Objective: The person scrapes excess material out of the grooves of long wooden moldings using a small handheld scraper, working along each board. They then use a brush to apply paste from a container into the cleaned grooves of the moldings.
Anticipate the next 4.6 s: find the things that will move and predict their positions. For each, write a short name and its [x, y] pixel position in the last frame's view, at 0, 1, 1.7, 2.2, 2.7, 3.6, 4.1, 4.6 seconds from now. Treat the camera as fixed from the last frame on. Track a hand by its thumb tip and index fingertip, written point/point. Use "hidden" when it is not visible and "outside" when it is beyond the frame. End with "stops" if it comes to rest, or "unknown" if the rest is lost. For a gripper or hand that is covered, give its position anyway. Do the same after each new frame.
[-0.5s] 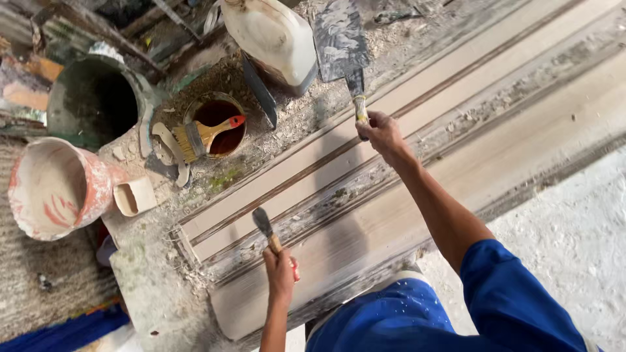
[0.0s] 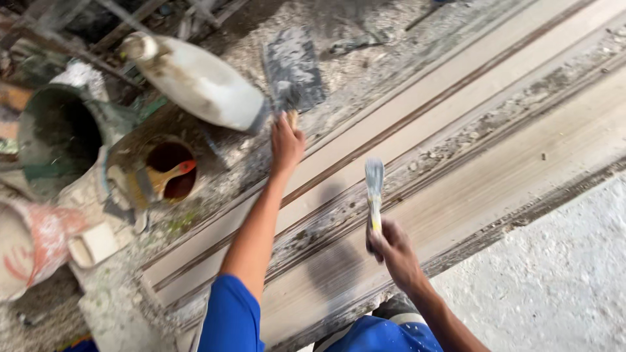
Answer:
narrow scraper with white and yellow handle: [375, 203] [335, 350] [293, 320] [264, 338] outside [344, 316] [284, 341] [329, 319]
left hand: [298, 124]/[282, 103] [250, 322]/[225, 305] outside outside/[190, 350] [252, 344]/[244, 310] [232, 348]/[236, 310] [270, 311]/[267, 280] [351, 266]/[356, 241]
right hand: [372, 234]/[370, 231] outside/[326, 334] [289, 338]/[285, 319] [262, 349]/[250, 339] outside/[277, 343] [352, 299]/[343, 295] [291, 328]/[288, 321] [332, 305]/[345, 292]

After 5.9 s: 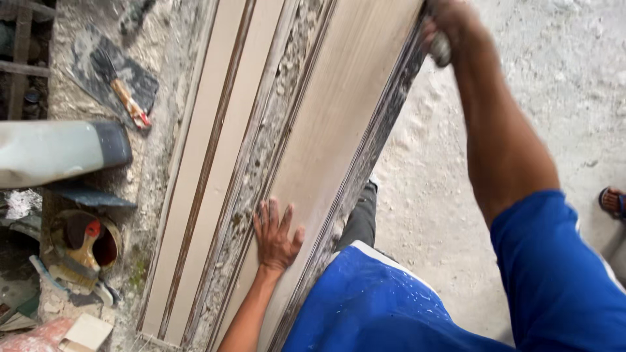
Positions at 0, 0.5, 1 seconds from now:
narrow scraper with white and yellow handle: [437, 37] [364, 171] [426, 14]
left hand: [302, 228]/[291, 203] [297, 239]/[286, 214] [346, 74]/[323, 35]
right hand: [421, 1]/[413, 27] [365, 142]/[366, 122] outside

